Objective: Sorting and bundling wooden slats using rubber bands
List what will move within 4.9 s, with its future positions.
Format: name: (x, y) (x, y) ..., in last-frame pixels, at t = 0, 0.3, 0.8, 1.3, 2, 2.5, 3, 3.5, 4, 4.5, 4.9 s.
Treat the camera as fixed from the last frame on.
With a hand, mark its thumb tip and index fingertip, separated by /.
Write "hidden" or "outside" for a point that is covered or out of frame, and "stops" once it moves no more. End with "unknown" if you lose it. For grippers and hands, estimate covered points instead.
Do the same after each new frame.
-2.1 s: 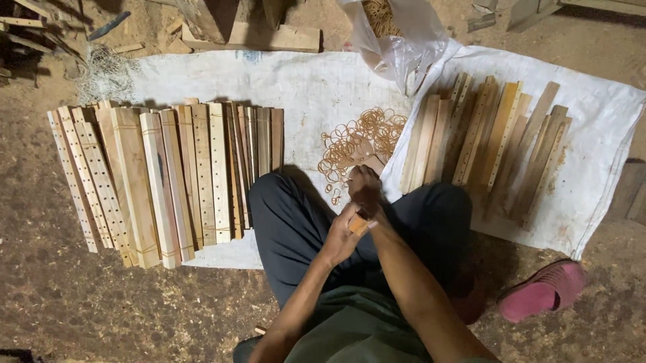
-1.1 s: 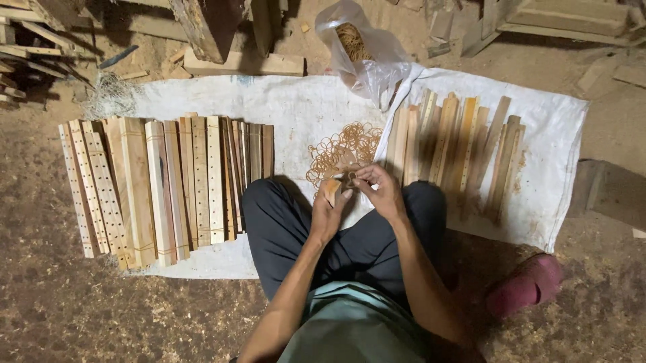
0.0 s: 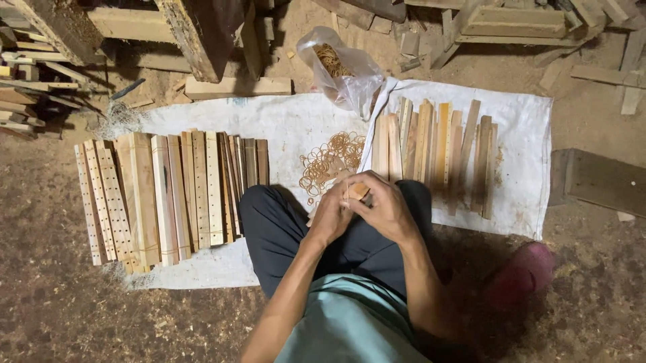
pinkish wooden slat bundle: (350, 195) (347, 198) (333, 179) (342, 185) (328, 183) (309, 188) (338, 189) (347, 198) (337, 202) stops
rubber band: (353, 194) (355, 194) (346, 189) (355, 186) (325, 181) (248, 171) hidden hidden hidden hidden hidden
left hand: (358, 201)/(362, 182) (356, 204)/(362, 183) (351, 184)/(344, 175) (359, 190)/(351, 186) (351, 178)/(343, 177) (264, 163)/(273, 168) (298, 185)/(317, 195) (356, 211)/(352, 184) (343, 201)/(343, 196) stops
right hand: (347, 204)/(344, 186) (356, 202)/(350, 181) (369, 204)/(376, 223) (348, 191)/(354, 159) (347, 199)/(358, 166) (357, 215)/(358, 192) (359, 195)/(371, 169) (338, 205)/(339, 183) (329, 207)/(330, 189) (343, 184)/(343, 180) (340, 193)/(343, 187)

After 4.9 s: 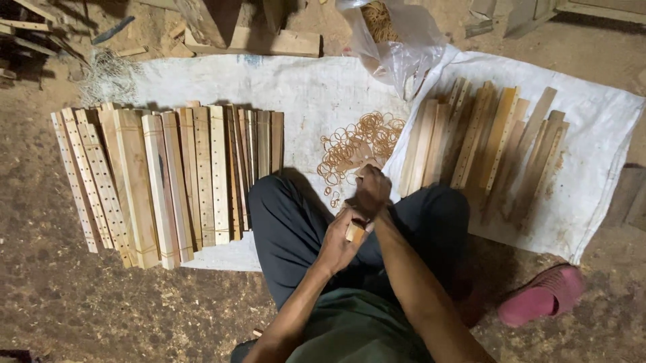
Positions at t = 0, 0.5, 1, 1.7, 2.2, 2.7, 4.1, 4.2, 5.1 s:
pinkish wooden slat bundle: (355, 232) (353, 227) (374, 237) (383, 256) (395, 292) (400, 311) (377, 331) (380, 333) (390, 301)
rubber band: hidden (364, 173) (385, 221) (395, 254) (404, 263) (410, 264) (403, 269) (402, 261) (385, 262)
left hand: (374, 227)/(365, 222) (369, 223)/(360, 217) (384, 227)/(376, 220) (391, 244)/(384, 232) (403, 259)/(395, 247) (424, 303)/(400, 263) (403, 280)/(396, 253) (404, 278)/(394, 251) (409, 273)/(392, 236)
right hand: (358, 179)/(362, 174) (362, 177)/(364, 176) (388, 226)/(390, 227) (407, 260)/(409, 265) (413, 267)/(415, 271) (422, 266)/(424, 265) (496, 332)/(454, 312) (478, 294)/(460, 289) (405, 290)/(415, 236)

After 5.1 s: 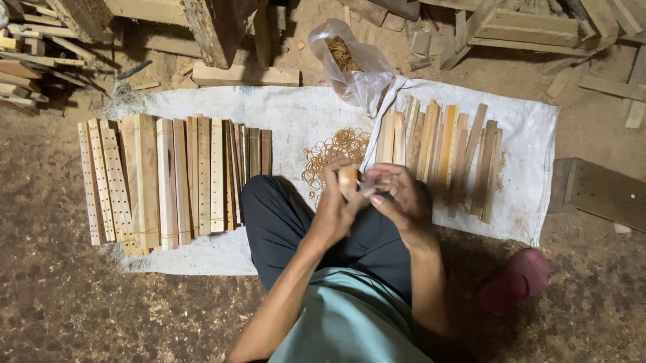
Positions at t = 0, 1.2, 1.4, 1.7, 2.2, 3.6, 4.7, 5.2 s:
pinkish wooden slat bundle: (348, 184) (292, 188) (273, 178) (219, 173) (145, 195) (165, 193) stops
yellowish drilled wooden slat bundle: (428, 142) (428, 142) (428, 142) (428, 142) (428, 142) (428, 142) (428, 142) (444, 165)
left hand: (369, 191)/(352, 162) (236, 195)/(232, 194) (222, 223)/(233, 223) (201, 245)/(215, 240) (156, 262)/(173, 255) (349, 186)/(353, 184) (446, 188)/(448, 183) (450, 183)/(442, 180)
right hand: (365, 197)/(370, 165) (350, 169)/(356, 149) (290, 166)/(296, 156) (218, 177)/(223, 161) (155, 198)/(161, 179) (373, 177)/(372, 168) (436, 189)/(434, 194) (450, 205)/(445, 199)

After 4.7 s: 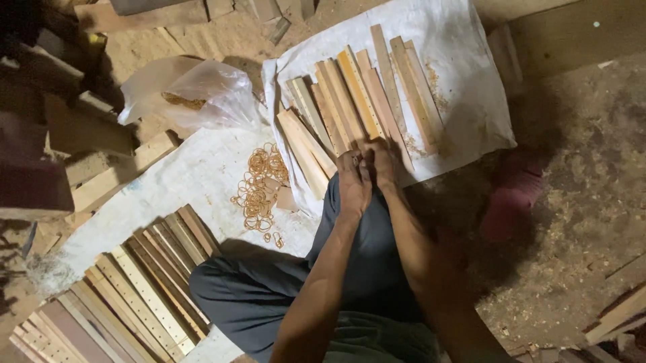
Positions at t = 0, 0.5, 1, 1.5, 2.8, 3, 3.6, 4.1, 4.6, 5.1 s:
yellowish drilled wooden slat bundle: (345, 101) (363, 113) (333, 140) (324, 142) (311, 236) (312, 239) (305, 232) (308, 235) (307, 240) (291, 244)
left hand: (361, 162)/(361, 155) (360, 157)/(356, 150) (363, 159)/(352, 159) (354, 160)/(339, 159) (309, 272)/(305, 252) (308, 274)/(304, 254) (315, 284)/(310, 263) (326, 288)/(319, 265) (320, 277)/(312, 259) (297, 299)/(266, 265)
right hand: (371, 142)/(372, 148) (389, 158)/(382, 154) (369, 163)/(369, 152) (359, 156)/(362, 150) (298, 211)/(277, 196) (301, 213)/(285, 190) (288, 217)/(293, 178) (279, 227)/(288, 185) (274, 245)/(288, 206) (254, 266)/(262, 266)

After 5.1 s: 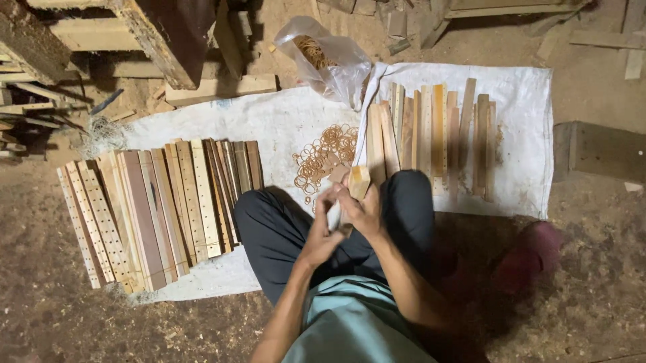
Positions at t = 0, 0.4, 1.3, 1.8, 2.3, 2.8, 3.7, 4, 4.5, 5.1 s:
yellowish drilled wooden slat bundle: (355, 194) (322, 194) (316, 176) (320, 177) (310, 171) (318, 172) (344, 194) (345, 196) (317, 191) (327, 204)
rubber band: hidden hidden hidden hidden (331, 146) (344, 167) (351, 195) (352, 196) (338, 182) (342, 197)
left hand: (354, 229)/(342, 191) (335, 198)/(330, 182) (327, 176)/(321, 167) (331, 179)/(323, 168) (321, 172)/(314, 166) (345, 171)/(339, 169) (363, 203)/(357, 179) (351, 209)/(348, 165) (341, 180)/(321, 167) (349, 200)/(342, 163)
right hand: (337, 185)/(342, 188) (321, 207)/(319, 192) (329, 162)/(328, 158) (330, 160)/(331, 156) (332, 143)/(331, 141) (351, 173)/(348, 173) (351, 210)/(352, 180) (352, 211)/(356, 181) (410, 186)/(402, 193) (328, 209)/(332, 173)

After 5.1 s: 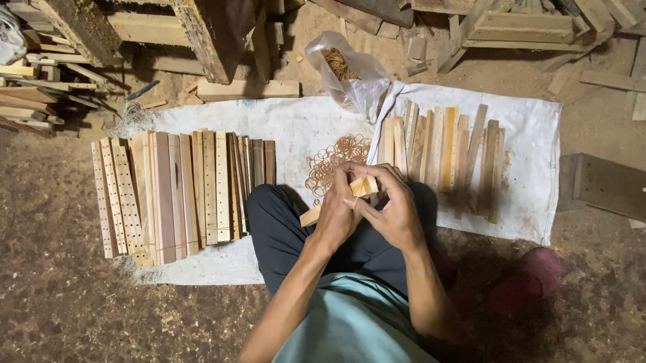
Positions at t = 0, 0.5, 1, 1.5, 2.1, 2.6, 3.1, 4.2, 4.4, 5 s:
yellowish drilled wooden slat bundle: (341, 199) (331, 186) (343, 182) (342, 194) (338, 194) (337, 200) (334, 199) (331, 181) (338, 183) (344, 184)
rubber band: (356, 192) (290, 167) hidden hidden hidden hidden hidden hidden hidden hidden
rubber band: hidden hidden hidden hidden hidden hidden (347, 166) (357, 180) (355, 186) (355, 193)
left hand: (361, 199)/(358, 163) (326, 161)/(307, 148) (294, 174)/(303, 176) (356, 205)/(352, 180) (345, 197)/(342, 189) (347, 200)/(342, 192) (346, 199)/(339, 189) (348, 181)/(344, 184) (354, 187)/(351, 183) (356, 190)/(349, 166)
right hand: (342, 201)/(350, 168) (364, 213)/(367, 183) (377, 186)/(392, 168) (337, 202)/(339, 183) (334, 195)/(334, 187) (357, 178)/(356, 177) (344, 168)/(349, 170) (371, 180)/(366, 180) (366, 187)/(352, 177) (354, 203)/(361, 179)

